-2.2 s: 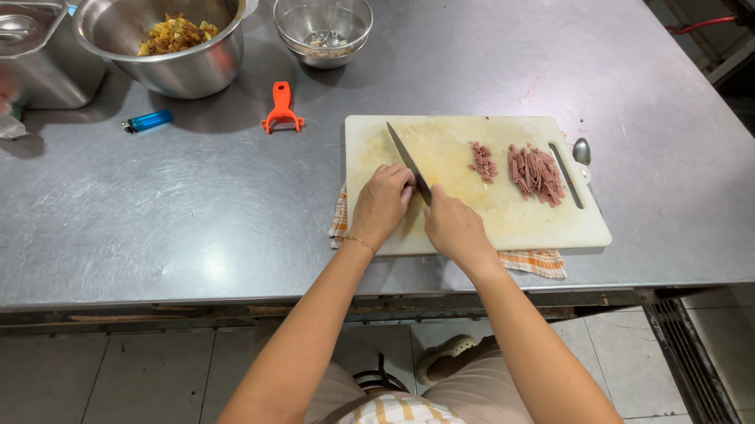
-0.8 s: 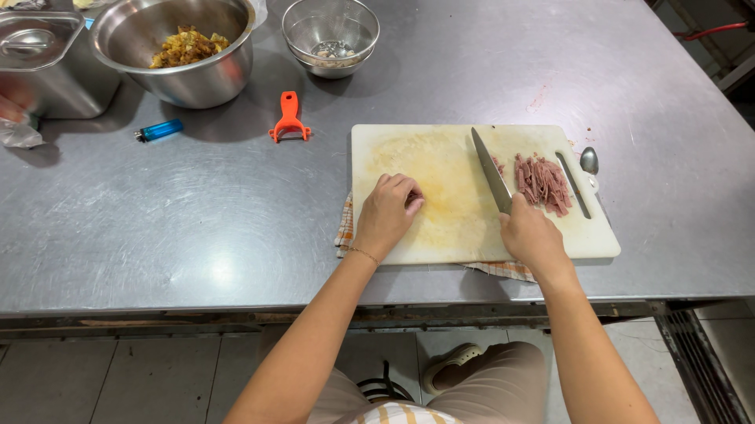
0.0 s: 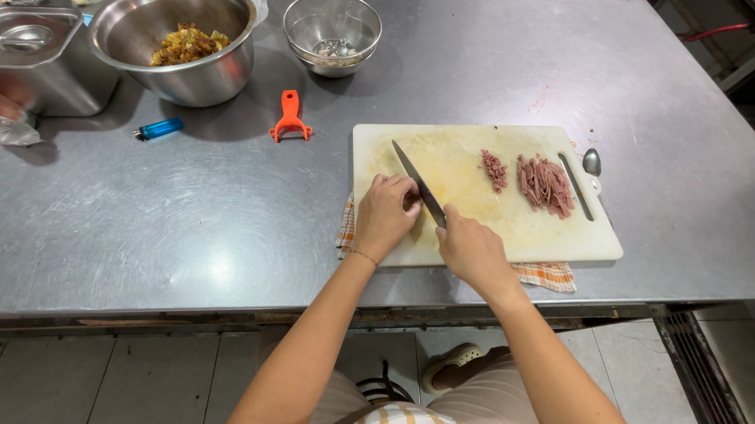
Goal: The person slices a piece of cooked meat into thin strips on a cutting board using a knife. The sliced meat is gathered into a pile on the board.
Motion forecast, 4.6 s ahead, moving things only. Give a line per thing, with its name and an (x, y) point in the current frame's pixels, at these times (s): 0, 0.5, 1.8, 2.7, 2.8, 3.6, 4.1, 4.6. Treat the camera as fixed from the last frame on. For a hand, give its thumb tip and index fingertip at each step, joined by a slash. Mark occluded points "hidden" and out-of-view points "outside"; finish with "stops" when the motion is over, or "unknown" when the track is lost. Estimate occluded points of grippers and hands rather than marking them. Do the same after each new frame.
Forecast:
steel chef's knife: (428, 197) (423, 191) (451, 187) (412, 179) (416, 183) (483, 184) (439, 195) (422, 201)
left hand: (419, 205)/(415, 197) (419, 204)/(415, 198) (413, 189)/(409, 194) (414, 202)/(411, 198) (415, 203)/(411, 199) (415, 201)/(411, 199) (411, 193)/(407, 198) (411, 200)/(408, 197)
right hand: (439, 231)/(451, 222) (433, 227)/(445, 219) (460, 223)/(468, 208) (422, 213)/(430, 204) (425, 218)/(435, 211) (488, 219)/(501, 212) (448, 229)/(457, 214) (431, 236)/(443, 225)

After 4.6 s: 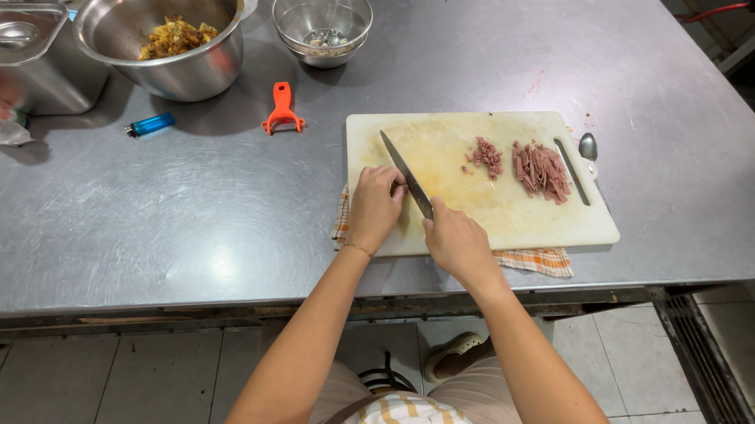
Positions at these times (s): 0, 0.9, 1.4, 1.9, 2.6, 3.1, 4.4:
steel chef's knife: (415, 188) (429, 203) (480, 182) (414, 196) (403, 187) (407, 195) (512, 169)
left hand: (404, 188)/(402, 185) (404, 189)/(399, 187) (405, 188)/(401, 188) (395, 186)/(394, 185) (394, 187)/(392, 185) (367, 162)/(367, 168) (515, 179)/(481, 139)
right hand: (426, 223)/(437, 212) (442, 236)/(451, 227) (485, 216)/(498, 210) (424, 232)/(436, 218) (414, 224)/(425, 215) (417, 231)/(429, 220) (507, 199)/(510, 203)

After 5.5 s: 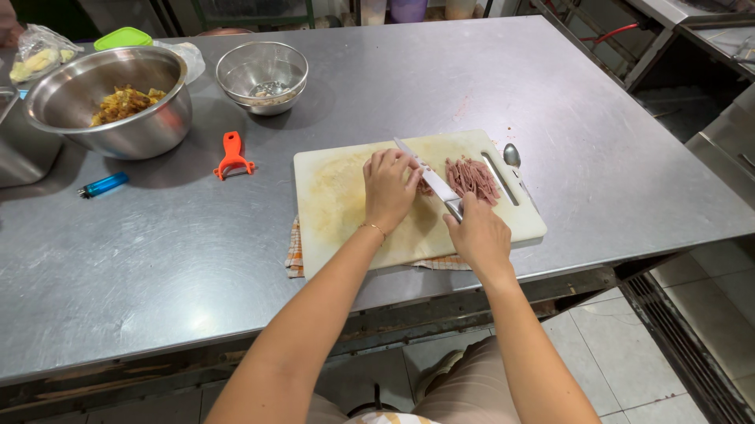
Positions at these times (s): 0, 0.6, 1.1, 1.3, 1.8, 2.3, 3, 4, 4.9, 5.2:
steel chef's knife: (439, 186) (428, 200) (432, 200) (437, 201) (439, 205) (428, 217) (426, 214) (394, 205) (369, 201) (367, 202)
small bunch of meat strips: hidden hidden hidden hidden hidden hidden (469, 166) (357, 204) stops
left hand: (420, 174)/(415, 171) (421, 162)/(415, 163) (412, 169)/(409, 167) (411, 167)/(412, 164) (424, 155)/(429, 158) (459, 167)/(474, 170) (460, 173)/(467, 171) (359, 205)/(347, 204) (356, 202)/(356, 202) (356, 203)/(356, 202)
right hand: (445, 217)/(464, 210) (435, 233)/(453, 220) (441, 234)/(459, 223) (445, 234)/(463, 223) (446, 237)/(464, 227) (440, 243)/(451, 225) (441, 243)/(450, 224) (407, 236)/(423, 235) (381, 230)/(391, 219) (379, 230)/(391, 223)

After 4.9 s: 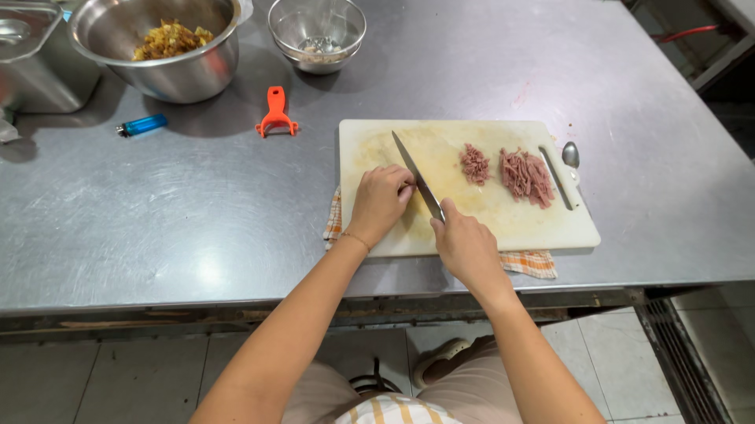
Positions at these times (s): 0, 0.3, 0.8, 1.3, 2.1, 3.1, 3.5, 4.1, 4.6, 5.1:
steel chef's knife: (425, 190) (421, 189) (420, 189) (471, 182) (420, 194) (427, 209) (475, 183) (415, 190) (403, 175) (432, 204)
right hand: (433, 222)/(445, 213) (430, 222)/(443, 216) (427, 222)/(438, 216) (476, 213)/(488, 209) (429, 224)/(440, 219) (442, 241)/(450, 229) (481, 214)/(494, 210) (425, 219)/(436, 207) (412, 204)/(421, 198) (445, 237)/(454, 226)

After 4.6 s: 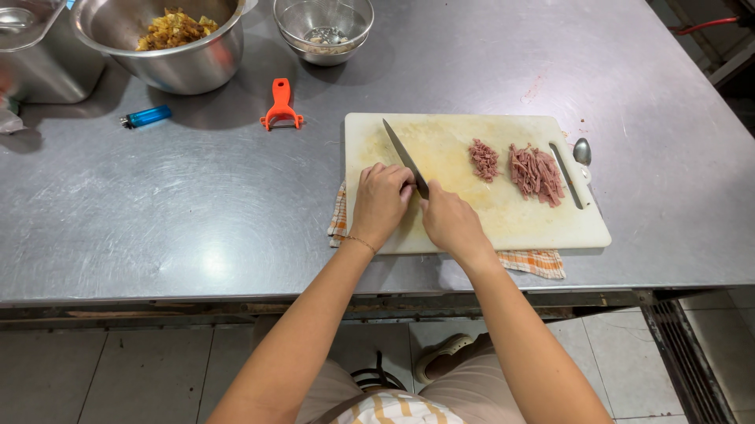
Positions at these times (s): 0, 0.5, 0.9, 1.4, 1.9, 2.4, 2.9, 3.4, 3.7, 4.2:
steel chef's knife: (414, 172) (443, 202) (482, 186) (454, 186) (423, 193) (408, 170) (429, 211) (489, 184) (488, 183) (430, 198)
right hand: (422, 202)/(432, 196) (456, 235)/(465, 225) (489, 216)/(502, 215) (460, 213)/(472, 209) (431, 222)/(445, 217) (416, 200)/(426, 195) (439, 245)/(451, 240) (496, 216)/(510, 216) (495, 216)/(508, 216) (439, 226)/(452, 222)

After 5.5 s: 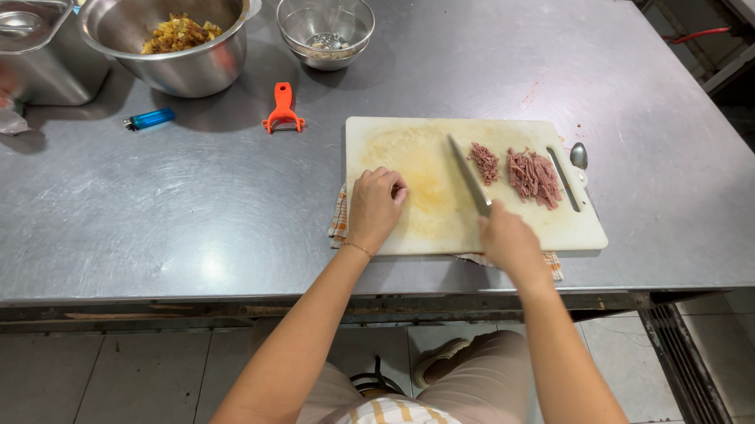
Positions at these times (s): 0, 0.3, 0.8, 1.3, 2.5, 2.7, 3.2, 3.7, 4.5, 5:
steel chef's knife: (474, 188) (484, 184) (473, 182) (416, 199) (419, 183) (461, 176) (483, 172) (410, 189) (388, 176) (382, 194)
left hand: (404, 191)/(400, 192) (406, 191)/(402, 192) (396, 183)/(394, 185) (399, 188)/(394, 189) (398, 192)/(392, 192) (397, 192)/(392, 194) (395, 185)/(391, 190) (394, 190)/(389, 193) (390, 191)/(386, 189) (358, 165)/(355, 165)
right hand: (479, 218)/(492, 211) (487, 215)/(501, 213) (476, 210)/(490, 212) (425, 230)/(439, 226) (429, 214)/(439, 207) (470, 206)/(482, 203) (488, 203)/(501, 199) (421, 216)/(432, 206) (403, 206)/(410, 196) (397, 224)/(406, 213)

